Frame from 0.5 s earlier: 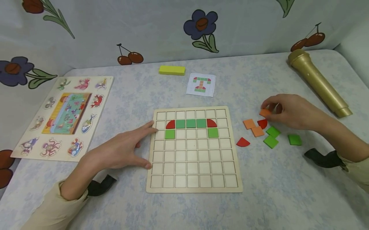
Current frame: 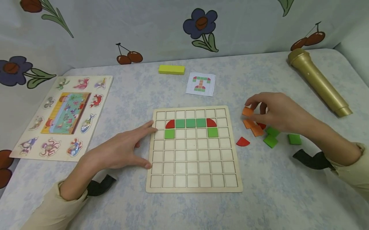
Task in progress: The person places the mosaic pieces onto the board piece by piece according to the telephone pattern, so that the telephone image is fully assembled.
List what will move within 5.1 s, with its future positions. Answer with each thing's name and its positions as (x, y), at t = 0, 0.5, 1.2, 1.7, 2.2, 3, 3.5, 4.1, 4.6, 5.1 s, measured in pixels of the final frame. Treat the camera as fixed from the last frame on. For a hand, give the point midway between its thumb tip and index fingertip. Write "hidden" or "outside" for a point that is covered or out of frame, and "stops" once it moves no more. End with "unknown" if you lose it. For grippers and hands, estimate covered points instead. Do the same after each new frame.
orange square tile: (248, 112) (209, 125) (191, 132) stops
orange square tile: (248, 124) (248, 124) (248, 124) (248, 124) (248, 124) (249, 123) (249, 122) (248, 122) (242, 124) (218, 130)
right hand: (251, 115) (211, 128) (193, 133) (194, 134) (196, 133) (243, 121) (250, 124) (250, 124) (245, 124) (219, 131)

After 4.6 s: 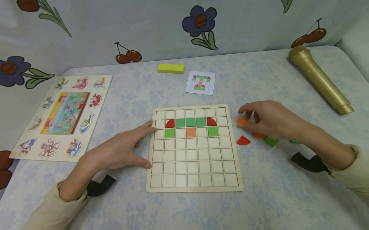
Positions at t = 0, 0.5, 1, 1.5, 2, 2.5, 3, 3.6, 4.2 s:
orange square tile: (242, 123) (218, 129) (193, 141) stops
right hand: (246, 123) (219, 130) (193, 140) (193, 143) (194, 144) (225, 136) (259, 136) (263, 138) (260, 138)

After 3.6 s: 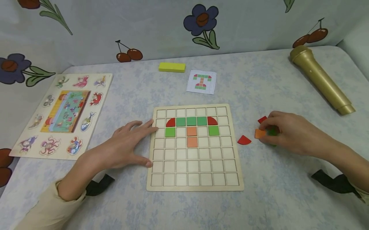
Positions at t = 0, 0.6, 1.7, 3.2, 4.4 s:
orange square tile: (261, 134) (257, 133) (199, 149) (193, 153) (193, 153)
right hand: (264, 138) (261, 137) (200, 149) (196, 154) (245, 144)

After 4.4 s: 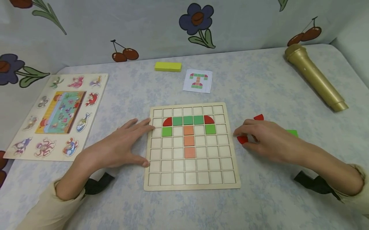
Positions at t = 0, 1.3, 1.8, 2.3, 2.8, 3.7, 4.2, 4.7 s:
red quarter-circle tile: (242, 139) (243, 143) (238, 140) (200, 145) (176, 152) stops
right hand: (242, 142) (246, 148) (241, 146) (204, 148) (178, 151) (178, 155) (187, 147) (239, 125)

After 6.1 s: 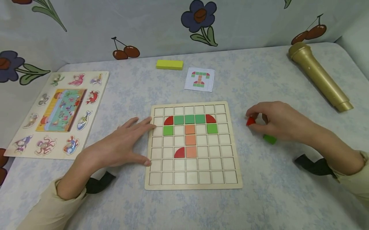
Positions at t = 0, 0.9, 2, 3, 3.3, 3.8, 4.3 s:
red quarter-circle tile: (251, 121) (205, 148) (201, 152) stops
right hand: (253, 123) (204, 148) (203, 153) (239, 139) (272, 138) (276, 142) (269, 143)

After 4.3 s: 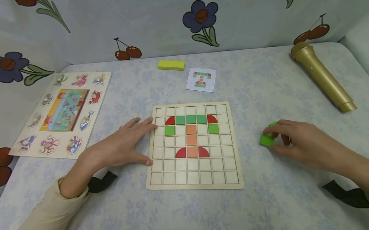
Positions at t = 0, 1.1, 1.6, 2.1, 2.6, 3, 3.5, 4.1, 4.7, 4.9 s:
light green square tile: (266, 141) (181, 164) stops
light green square tile: (273, 125) (273, 125) (273, 125) (273, 125) (273, 125) (273, 125) (274, 127) (272, 128) (251, 135) (238, 138)
right hand: (271, 144) (184, 163) (182, 164) (193, 160) (238, 141) (269, 131) (275, 130) (276, 130) (257, 137) (244, 141)

